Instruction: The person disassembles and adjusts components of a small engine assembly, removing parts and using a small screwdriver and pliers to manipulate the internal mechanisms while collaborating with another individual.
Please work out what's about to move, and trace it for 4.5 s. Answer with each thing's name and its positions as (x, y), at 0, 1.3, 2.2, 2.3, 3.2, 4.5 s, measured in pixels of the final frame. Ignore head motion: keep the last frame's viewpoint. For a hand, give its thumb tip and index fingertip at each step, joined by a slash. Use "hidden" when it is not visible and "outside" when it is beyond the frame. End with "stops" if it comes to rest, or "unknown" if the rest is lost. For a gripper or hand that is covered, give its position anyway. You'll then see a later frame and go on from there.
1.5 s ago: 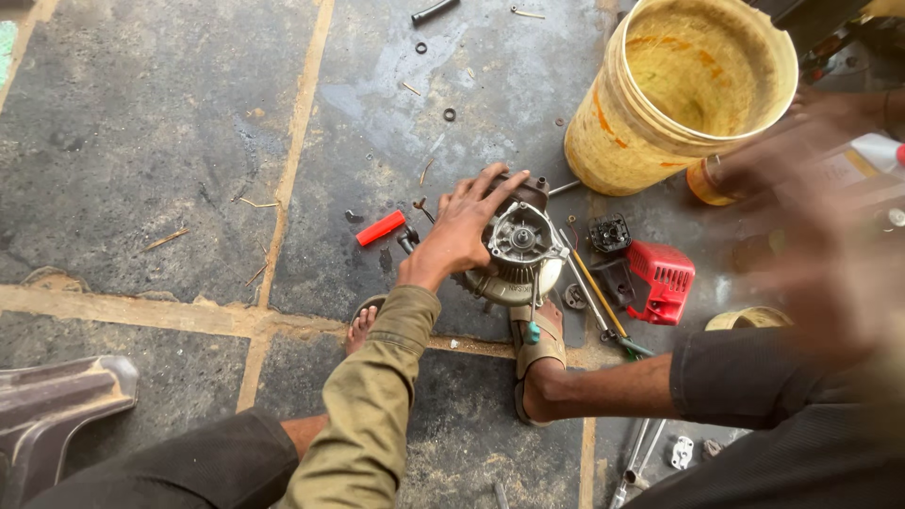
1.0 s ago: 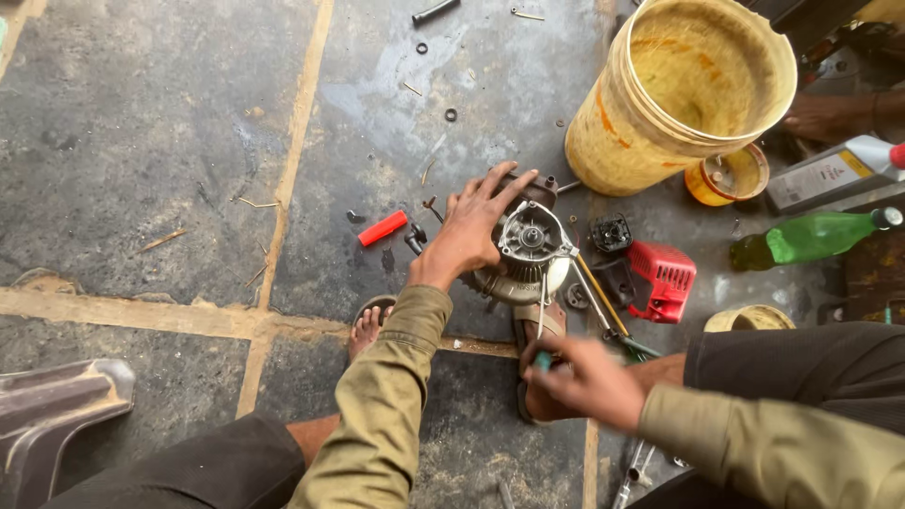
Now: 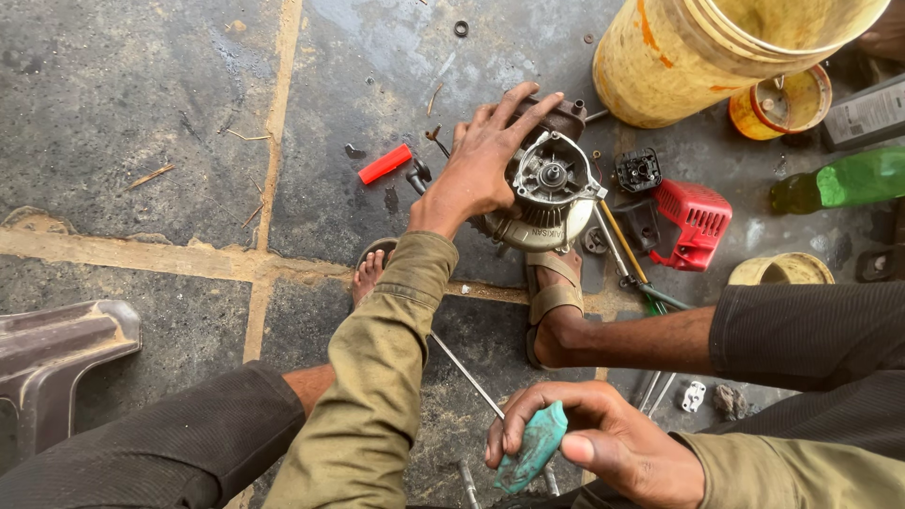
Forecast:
small engine assembly with white housing: (544, 184) (540, 182) (529, 179) (530, 176) (519, 171) (515, 180)
teal T-handle wrench: (529, 445) (519, 363) (487, 336) stops
left hand: (511, 204)/(560, 101) (508, 204)/(541, 80) (490, 254)/(462, 128) (491, 258)/(461, 136) (452, 211)/(447, 139) (492, 206)/(460, 155)
right hand: (576, 437)/(518, 449) (538, 404)/(536, 385) (585, 202)/(584, 125) (570, 220)/(559, 128) (507, 204)/(523, 120) (564, 144)/(535, 158)

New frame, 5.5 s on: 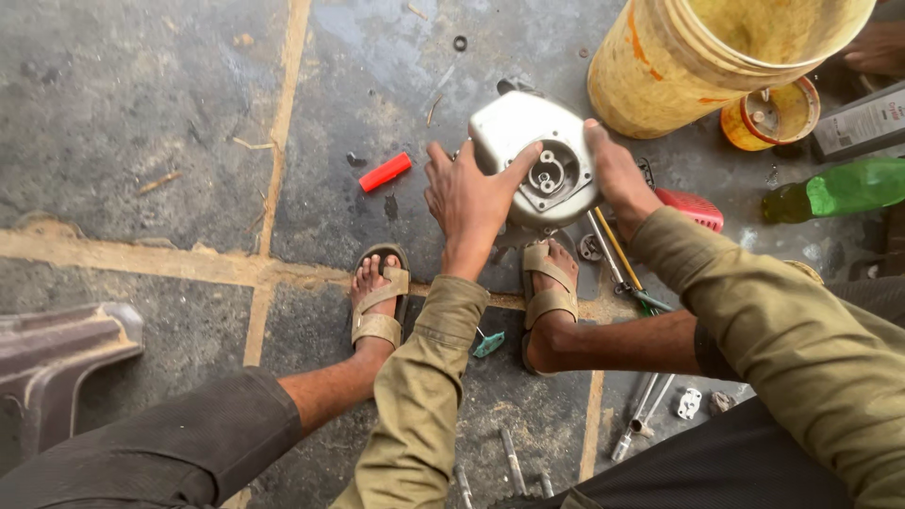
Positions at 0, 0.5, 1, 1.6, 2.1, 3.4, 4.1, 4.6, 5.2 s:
small engine assembly with white housing: (536, 158) (531, 163) (538, 160) (531, 163) (537, 168) (526, 180) (532, 178) stops
teal T-handle wrench: (488, 344) (488, 344) (488, 344) (488, 344) (488, 344) (702, 189) (691, 180) (684, 177) (657, 184)
left hand: (543, 153)/(468, 144) (505, 140)/(482, 134) (462, 130)/(458, 115) (553, 239)/(497, 110) (541, 243)/(509, 113) (531, 230)/(494, 225) (539, 219)/(502, 220) stops
right hand: (595, 125)/(566, 152) (588, 148)/(559, 174) (593, 140)/(598, 180) (739, 134)/(755, 105) (608, 359)/(591, 309) (651, 206)/(637, 212) (663, 177)/(651, 199) (658, 180)/(647, 199) (653, 189)/(674, 182)

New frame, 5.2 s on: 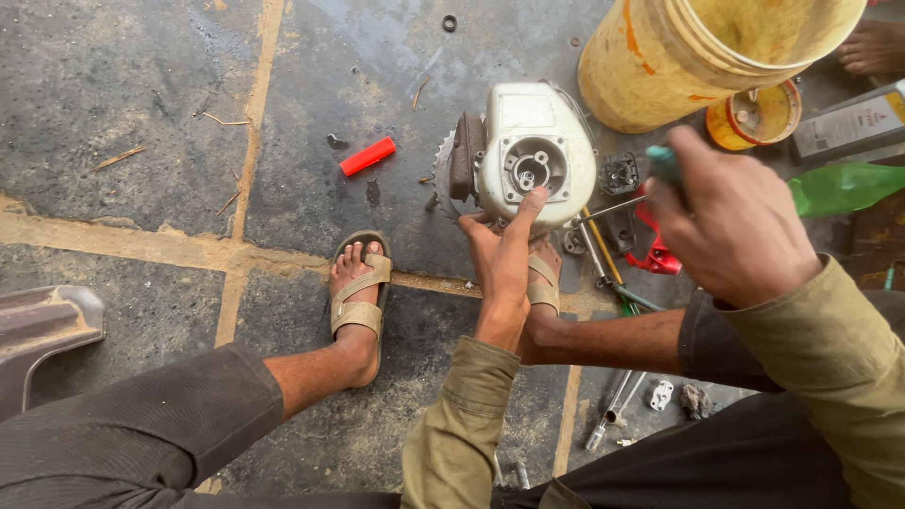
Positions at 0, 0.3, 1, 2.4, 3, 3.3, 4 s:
small engine assembly with white housing: (533, 156) (535, 155) (547, 165) (547, 205) (551, 204) (554, 197) (565, 192)
teal T-handle wrench: (663, 167) (656, 164) (635, 150) hidden (633, 249) (625, 253) (607, 262)
left hand: (539, 201)/(490, 203) (546, 198)/(491, 200) (587, 96)/(541, 96) (609, 134)/(573, 143) (605, 133)/(569, 136) (607, 128)/(567, 135) (614, 124)/(581, 125)
right hand: (658, 173)/(679, 166) (644, 190)/(644, 180) (619, 132)/(652, 166) (577, 278)/(561, 254) (621, 288)/(670, 223) (673, 319)/(591, 246) (651, 298)/(648, 233)

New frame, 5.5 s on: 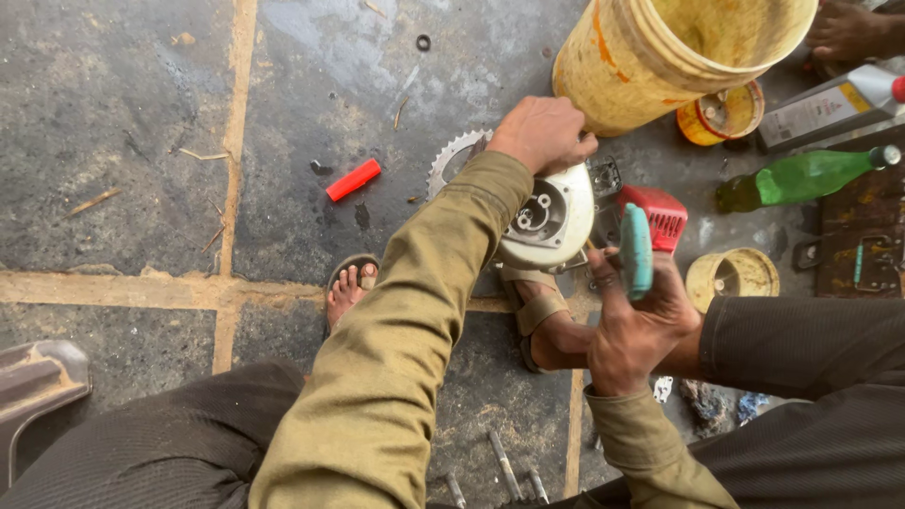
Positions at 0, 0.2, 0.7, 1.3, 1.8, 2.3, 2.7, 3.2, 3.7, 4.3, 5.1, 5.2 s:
teal T-handle wrench: (635, 252) (635, 252) (635, 257) (632, 255) (631, 253) (617, 257) (631, 259) (630, 272) (618, 276) (613, 275) (608, 270) (594, 268)
left hand: (590, 134)/(555, 140) (591, 132)/(557, 137) (593, 133)/(557, 137) (594, 131)/(558, 133) (592, 127)/(568, 113) (587, 129)/(555, 128) (587, 150)/(594, 133) (559, 299)/(551, 266) (563, 281)/(555, 267) (564, 282)/(550, 265) (580, 265)/(563, 264) (584, 260)/(560, 267)
right hand: (593, 257)/(614, 246) (601, 261)/(624, 239) (595, 266)/(609, 249) (601, 263)/(605, 246) (606, 265)/(613, 244) (589, 265)/(606, 248) (609, 273)/(614, 253) (598, 275)/(620, 258) (586, 276)/(610, 258) (588, 280)/(613, 263) (581, 274)/(605, 257) (574, 277)/(590, 262)

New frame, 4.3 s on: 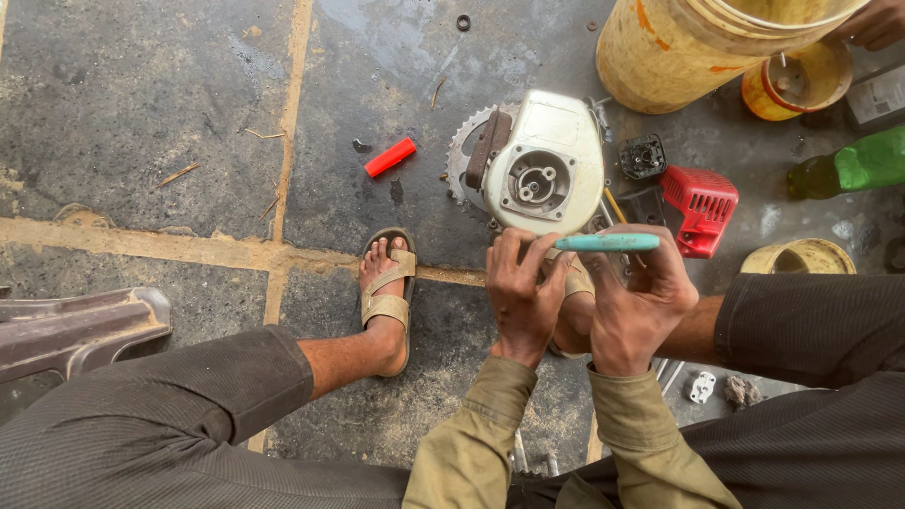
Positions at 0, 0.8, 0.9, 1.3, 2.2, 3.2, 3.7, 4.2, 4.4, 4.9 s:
teal T-handle wrench: (607, 242) (600, 236) (585, 234) (591, 244) (621, 221) (714, 214) (692, 214) (721, 213) (721, 212) (710, 208)
left hand: (573, 255)/(556, 237) (581, 235)/(566, 235) (584, 229)/(562, 237) (584, 243)/(581, 233) (564, 259)/(578, 233) (574, 253)/(566, 236) (576, 252)/(573, 233) (580, 241)/(568, 227) (584, 238)/(566, 231) (553, 219)/(545, 209)
right hand: (581, 246)/(607, 229) (572, 240)/(597, 222) (565, 243)/(581, 227) (578, 252)/(582, 215) (601, 242)/(597, 218) (650, 230)/(680, 209) (634, 235)/(656, 215) (654, 232)/(681, 214) (655, 231)/(682, 213) (651, 228)/(681, 202)

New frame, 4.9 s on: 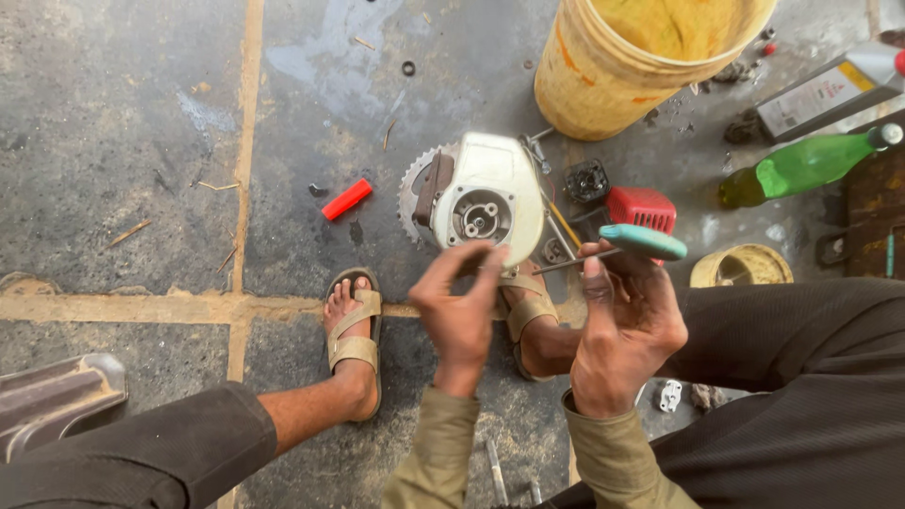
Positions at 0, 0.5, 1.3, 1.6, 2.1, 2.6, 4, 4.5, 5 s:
small engine assembly with white housing: (486, 201) (486, 201) (486, 201) (486, 201) (486, 201) (521, 177) (529, 191) (531, 188) (516, 194)
teal T-handle wrench: (641, 242) (569, 246) (474, 262) (454, 263) (433, 257) (451, 243) hidden hidden hidden
left hand: (506, 255)/(498, 246) (426, 253)/(430, 239) (461, 281)/(451, 265) (451, 273)/(450, 264) (431, 251)/(428, 234) (549, 172)/(506, 121) (556, 207)/(546, 164) (557, 196)/(545, 146) (484, 170)/(490, 159)
right hand: (591, 262)/(615, 237) (527, 266)/(540, 240) (458, 270)/(463, 247) (432, 281)/(473, 233) (405, 256)/(436, 259) (433, 221)/(460, 245) (457, 354)/(445, 310) (455, 336)/(432, 235) (486, 297)/(454, 289)

